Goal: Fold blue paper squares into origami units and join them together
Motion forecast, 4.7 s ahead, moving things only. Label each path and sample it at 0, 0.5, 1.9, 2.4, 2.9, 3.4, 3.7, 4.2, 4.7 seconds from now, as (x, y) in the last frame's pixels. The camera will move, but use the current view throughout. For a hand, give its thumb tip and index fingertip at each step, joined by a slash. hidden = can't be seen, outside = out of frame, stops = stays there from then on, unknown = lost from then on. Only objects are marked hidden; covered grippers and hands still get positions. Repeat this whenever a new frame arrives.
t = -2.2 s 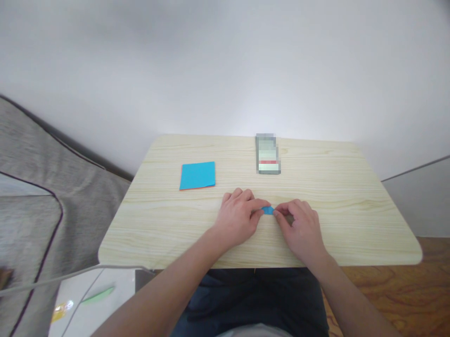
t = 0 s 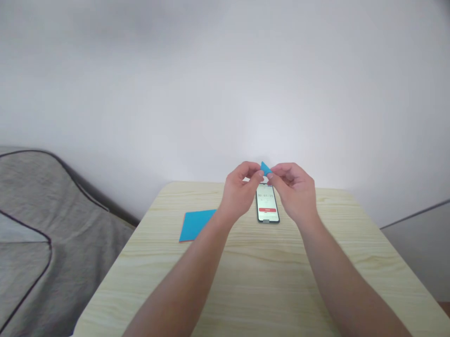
folded blue origami unit: (265, 168) (270, 170) (265, 163) (265, 165) (271, 175) (270, 176) (270, 183) (274, 183) (276, 181)
left hand: (264, 173)/(264, 173) (266, 171)/(268, 170) (265, 162)/(269, 157) (269, 164)/(269, 161) (276, 176)/(273, 170) (267, 172)/(272, 174) (267, 180)/(273, 184) (271, 183)/(278, 187) (270, 178)/(278, 180)
right hand: (270, 175)/(272, 172) (270, 176)/(275, 175) (268, 190)/(262, 166) (271, 188)/(262, 173) (277, 175)/(276, 178) (276, 178)/(275, 180) (275, 182)/(275, 182) (280, 185)/(278, 186) (281, 180)/(277, 176)

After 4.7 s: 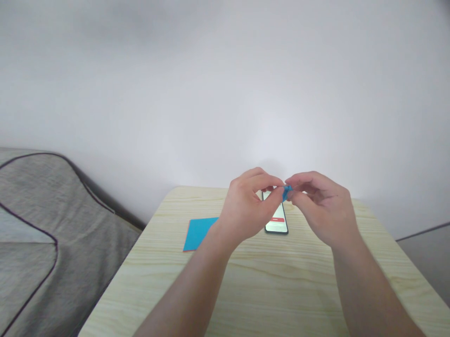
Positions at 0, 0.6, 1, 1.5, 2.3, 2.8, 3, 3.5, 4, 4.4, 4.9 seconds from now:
folded blue origami unit: (286, 192) (288, 189) (289, 191) (293, 199) (292, 188) (291, 188) (291, 187) (283, 191) (282, 192) (283, 191) (276, 191)
left hand: (281, 189)/(289, 191) (281, 184)/(288, 185) (283, 187)/(292, 185) (287, 191)/(295, 190) (284, 185)/(287, 189) (286, 188)/(289, 190) (287, 190)/(291, 191) (277, 192)/(283, 194) (275, 191)/(283, 194) (278, 190)/(281, 194) (273, 190)/(273, 193)
right hand: (291, 191)/(288, 187) (295, 189)/(301, 189) (294, 191)/(296, 181) (292, 189)/(286, 192) (297, 184)/(297, 190) (292, 186)/(297, 193) (292, 187)/(297, 193) (288, 193)/(286, 197) (286, 193)/(288, 199) (285, 192)/(288, 199) (279, 193)/(281, 201)

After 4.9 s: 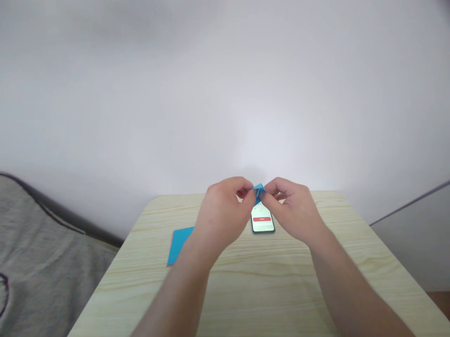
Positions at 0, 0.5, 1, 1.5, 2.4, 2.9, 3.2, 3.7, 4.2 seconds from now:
folded blue origami unit: (259, 192) (261, 184) (264, 180) (259, 189) (265, 189) (263, 190) (264, 188) stops
left hand: (255, 191)/(256, 195) (258, 186)/(257, 182) (258, 188)/(257, 179) (253, 190)/(256, 185) (260, 192)/(260, 187) (258, 192)/(257, 200) stops
right hand: (262, 194)/(264, 201) (262, 184)/(265, 192) (260, 183)/(258, 189) (268, 185)/(265, 188) (268, 188)/(266, 193) (265, 190)/(267, 195) (267, 189)/(268, 195) (269, 189)/(263, 193) (271, 185)/(272, 189)

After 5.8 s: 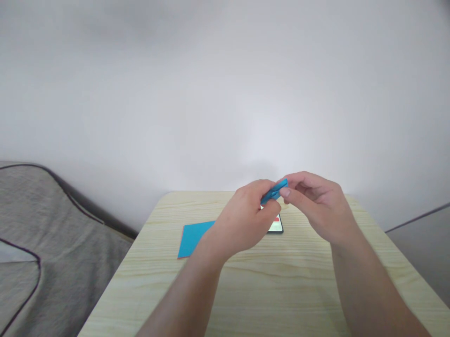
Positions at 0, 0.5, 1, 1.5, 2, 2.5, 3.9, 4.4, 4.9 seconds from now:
folded blue origami unit: (275, 191) (281, 186) (283, 192) (280, 192) (282, 193) (283, 191) (281, 198) (278, 196) (279, 191)
left hand: (274, 199)/(280, 206) (278, 191)/(277, 191) (282, 195)/(277, 196) (277, 195)/(271, 189) (277, 198)/(274, 192) (278, 196)/(275, 188) (272, 196)/(273, 210) (268, 194)/(269, 207) (269, 192)/(272, 200)
right hand: (283, 191)/(280, 185) (290, 182)/(292, 187) (290, 195)/(294, 193) (288, 195)/(294, 192) (286, 201)/(292, 190) (287, 198)/(293, 189) (284, 201)/(285, 208) (291, 194)/(288, 206) (294, 190)/(288, 192)

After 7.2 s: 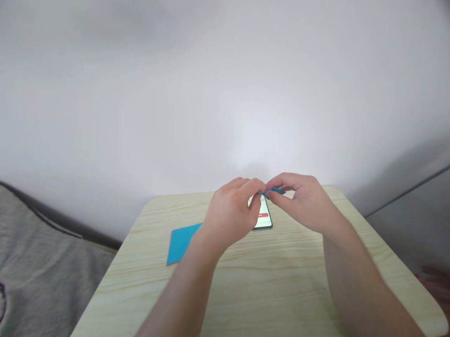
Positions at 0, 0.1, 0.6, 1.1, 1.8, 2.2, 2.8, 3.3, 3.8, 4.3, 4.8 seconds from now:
folded blue origami unit: (268, 192) (267, 192) (269, 192) (280, 201) (303, 192) (298, 188) stops
left hand: (256, 196)/(266, 194) (256, 196)/(266, 194) (257, 196)/(266, 195) (269, 204)/(275, 204) (279, 211)/(287, 201) (277, 209)/(284, 200) (276, 208)/(284, 199) (276, 207)/(284, 199) (282, 211)/(290, 204) (235, 231)/(230, 215) (209, 256)/(200, 232)
right hand: (271, 192)/(265, 194) (271, 193)/(264, 193) (272, 193)/(265, 193) (282, 202)/(277, 202) (306, 190)/(303, 191) (300, 188)/(297, 188) (299, 188)/(297, 187) (307, 189)/(301, 185) (303, 211)/(300, 205) (273, 250)/(270, 240) (253, 265)/(249, 257)

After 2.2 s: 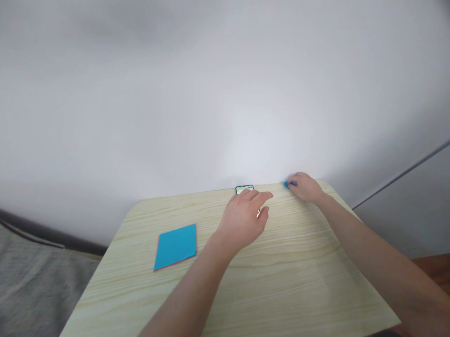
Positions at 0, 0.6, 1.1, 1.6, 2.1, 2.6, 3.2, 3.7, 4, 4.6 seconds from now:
flat blue paper square: (176, 246) (176, 246) (176, 246) (176, 246) (176, 246) (176, 246) (187, 245) (252, 220) (265, 215) (259, 222)
left hand: (265, 208)/(273, 198) (265, 207)/(272, 198) (264, 206)/(272, 198) (270, 210)/(278, 202) (223, 232)/(218, 217) (198, 259)/(190, 235) (185, 251)/(189, 240) (242, 229)/(247, 218) (256, 222)/(263, 212) (240, 231)/(247, 223)
right hand: (291, 185)/(288, 184) (290, 184)/(288, 183) (298, 185)/(292, 181) (293, 207)/(291, 201) (263, 248)/(260, 238) (244, 264)/(239, 257) (242, 265)/(239, 261) (256, 226)/(257, 198) (266, 216)/(262, 213) (270, 231)/(264, 220)

